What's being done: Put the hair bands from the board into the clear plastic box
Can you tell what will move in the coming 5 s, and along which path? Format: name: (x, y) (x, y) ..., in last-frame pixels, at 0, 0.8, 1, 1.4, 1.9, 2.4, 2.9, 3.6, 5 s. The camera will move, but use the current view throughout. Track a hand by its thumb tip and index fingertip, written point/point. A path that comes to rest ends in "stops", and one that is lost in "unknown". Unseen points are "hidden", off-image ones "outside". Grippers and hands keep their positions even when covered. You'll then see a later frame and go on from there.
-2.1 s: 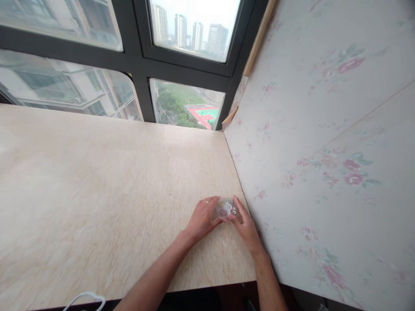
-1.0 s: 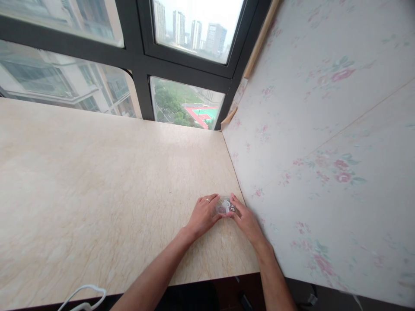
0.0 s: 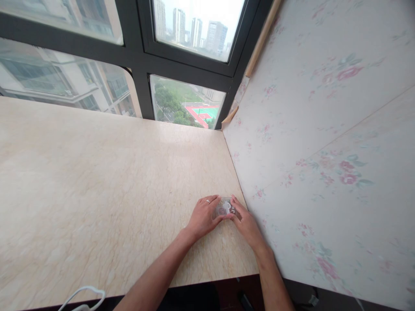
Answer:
left hand: (226, 217)/(223, 198) (225, 217)/(222, 199) (223, 218)/(220, 196) (200, 232)/(204, 222) (194, 233)/(198, 229) (191, 237)/(187, 243) (191, 233)/(190, 241) (191, 231)/(196, 238) (190, 243)/(203, 233)
right hand: (228, 212)/(228, 198) (229, 213)/(224, 200) (229, 213)/(225, 198) (226, 216)/(226, 198) (163, 269)/(170, 233) (173, 246)/(170, 233) (177, 242)/(171, 233) (189, 231)/(179, 235) (189, 246)/(185, 252)

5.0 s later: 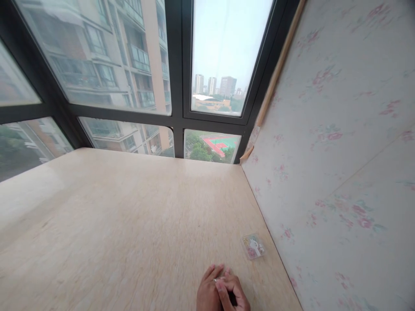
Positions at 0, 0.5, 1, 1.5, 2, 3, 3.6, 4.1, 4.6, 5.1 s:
clear plastic box: (254, 248) (254, 248) (254, 248) (254, 248) (253, 244) (222, 232) (181, 217) (187, 219) stops
clear plastic lid with white label: (254, 245) (254, 245) (254, 245) (254, 245) (254, 242) (223, 229) (183, 215) (189, 217) stops
bunch of colorful hair bands: (253, 250) (253, 250) (253, 250) (253, 250) (253, 245) (221, 234) (180, 219) (186, 220) (188, 222) (187, 223)
left hand: (220, 284)/(233, 273) (221, 284)/(234, 273) (223, 290)/(235, 278) (227, 293)/(235, 283) (229, 300)/(237, 283) (214, 264)/(206, 235) (176, 219)/(176, 210) (184, 220)/(184, 209) (186, 222)/(189, 213) (186, 222)/(189, 212)

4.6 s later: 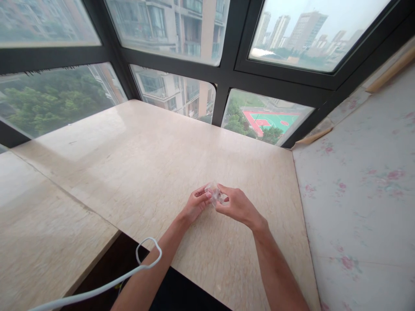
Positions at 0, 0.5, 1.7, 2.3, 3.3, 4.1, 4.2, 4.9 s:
clear plastic box: (214, 194) (213, 194) (209, 194) (211, 195) (170, 189) (146, 167) (141, 165) (166, 189)
bunch of colorful hair bands: (213, 194) (212, 196) (209, 194) (210, 195) (169, 189) (152, 168) stops
left hand: (212, 194)/(216, 186) (212, 195)/(217, 186) (208, 194)/(210, 185) (211, 198)/(216, 188) (162, 181)/(176, 180) (151, 168)/(145, 164) (148, 166)/(140, 161) (158, 193)/(165, 174)
right hand: (218, 204)/(214, 199) (221, 203)/(212, 196) (213, 199)/(213, 185) (214, 198)/(211, 195) (222, 193)/(219, 184) (216, 206)/(213, 192) (215, 205)/(213, 191) (226, 204)/(225, 183)

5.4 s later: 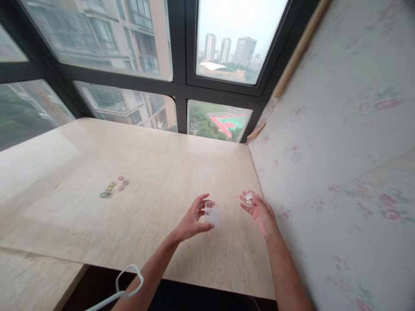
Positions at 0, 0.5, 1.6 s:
clear plastic box: (211, 215) (236, 234) (255, 232)
left hand: (213, 228)/(210, 198) (236, 247)/(238, 222) (248, 239)/(248, 215)
right hand: (253, 196)/(249, 192) (256, 194)/(254, 194) (253, 250)/(248, 244)

